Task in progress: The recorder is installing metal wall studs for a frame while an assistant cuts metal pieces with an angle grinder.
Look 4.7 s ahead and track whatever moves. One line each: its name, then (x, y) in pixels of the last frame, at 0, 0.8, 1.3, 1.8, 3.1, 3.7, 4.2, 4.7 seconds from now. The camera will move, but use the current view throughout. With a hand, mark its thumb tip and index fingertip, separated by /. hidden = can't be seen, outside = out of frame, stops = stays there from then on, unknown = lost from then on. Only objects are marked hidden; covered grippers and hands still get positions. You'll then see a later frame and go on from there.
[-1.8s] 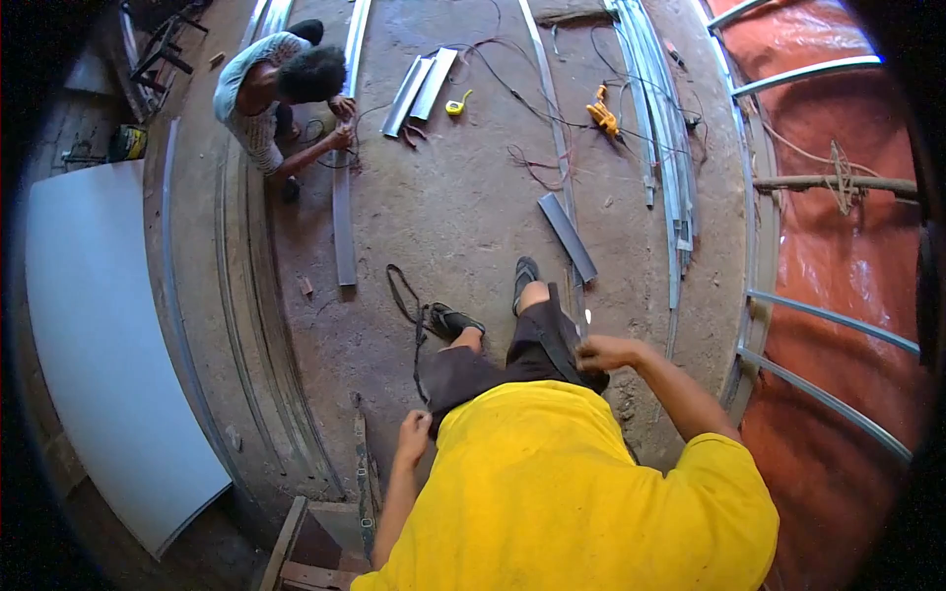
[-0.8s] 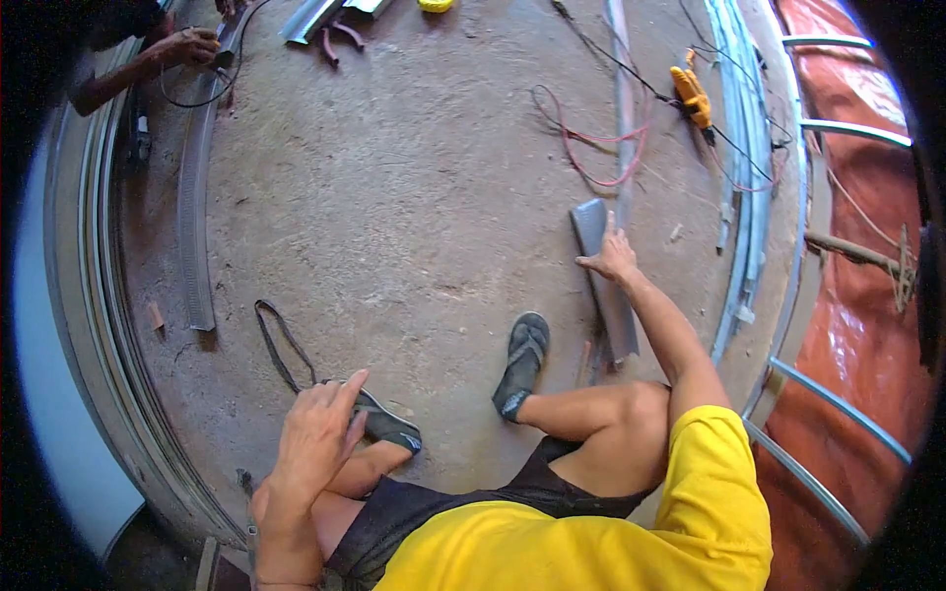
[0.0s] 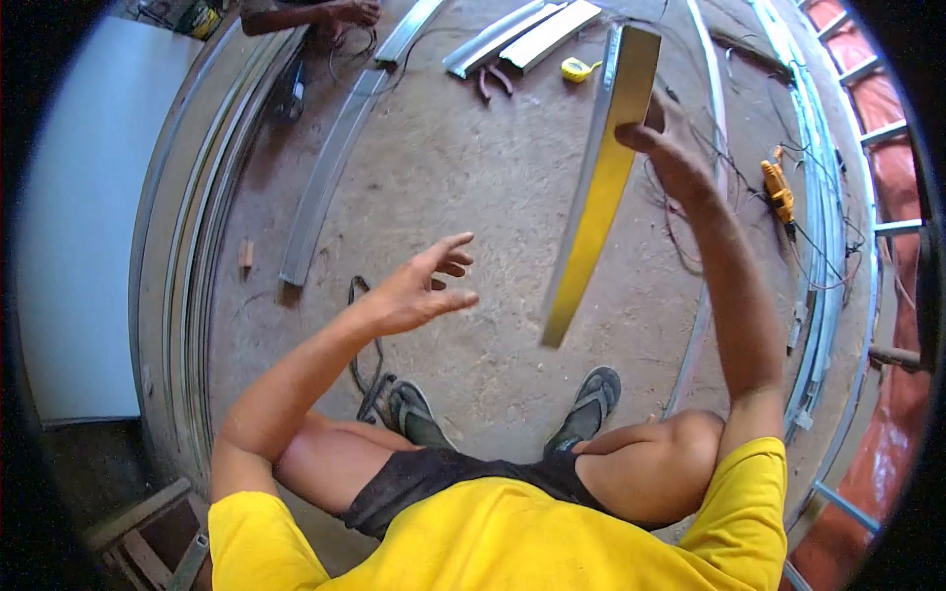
short ribbed metal stud piece: (603, 185) (578, 241) (578, 238) (568, 237) (568, 237) (565, 237) stops
short ribbed metal stud piece: (495, 38) (495, 38) (495, 38) (506, 34) (390, 182) (446, 183) (555, 224) (559, 237)
left hand: (476, 298)/(469, 236) (475, 315)/(485, 285) (494, 124)/(502, 108) (463, 72)/(461, 65) (395, 251)/(372, 213) (445, 236)/(437, 228) (554, 308)/(520, 278) (551, 289)/(544, 276)
right hand: (619, 132)/(612, 93) (565, 182)/(615, 156) (561, 211)/(588, 177) (553, 214)/(567, 186) (587, 308)/(603, 282) (571, 316)/(574, 298) (575, 298)/(560, 295) (555, 311)/(554, 296)

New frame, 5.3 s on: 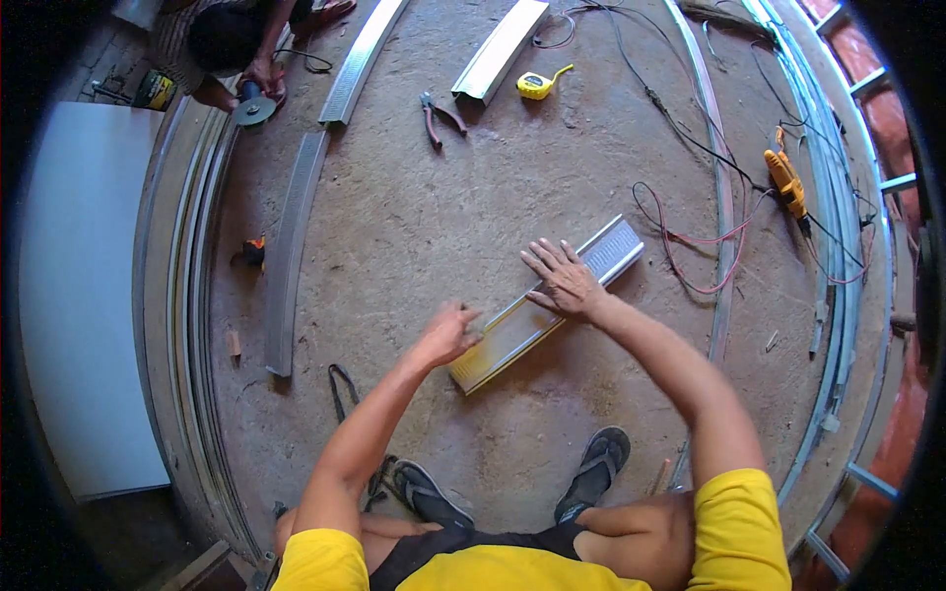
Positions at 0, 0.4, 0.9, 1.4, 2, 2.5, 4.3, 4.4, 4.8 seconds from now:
short ribbed metal stud piece: (550, 309) (543, 313) (543, 313) (543, 313) (543, 313) (546, 312) (552, 330) stops
short shiny metal stud piece: (500, 50) (500, 50) (503, 42) (457, 187) (528, 356) (535, 307) (546, 320) stops
left hand: (477, 337)/(479, 312) (478, 132)/(470, 110) (479, 87)/(458, 67) (394, 282)/(424, 264) (429, 396)/(455, 384) outside/(460, 564) (382, 497)/(388, 450) stops
right hand: (529, 300)/(523, 256) (510, 297)/(514, 251) (507, 299)/(512, 250) (528, 290)/(538, 240) (529, 322)/(491, 310) (560, 326)/(513, 272) (564, 329)/(546, 301) stops

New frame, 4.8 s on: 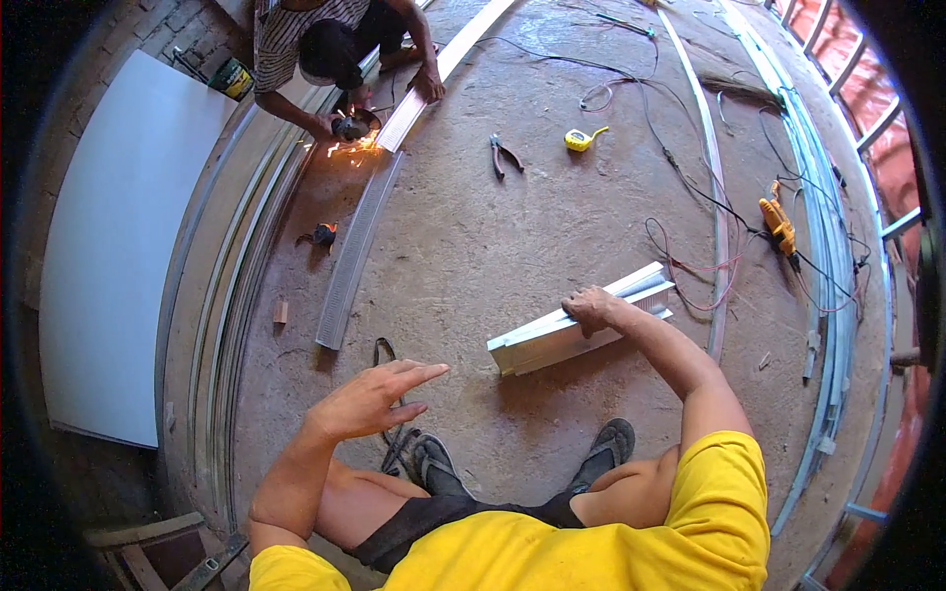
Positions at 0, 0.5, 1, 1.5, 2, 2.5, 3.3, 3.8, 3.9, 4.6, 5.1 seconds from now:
short ribbed metal stud piece: (576, 327) (577, 328) (575, 328) (559, 318) (569, 318) (569, 325) (576, 327) stops
left hand: (425, 408)/(448, 366) (421, 405)/(450, 366) (413, 407)/(448, 373) (403, 409)/(434, 371) (405, 407)/(437, 366) (409, 401)/(437, 361) (413, 401)/(447, 366) (402, 394)/(446, 364) stops

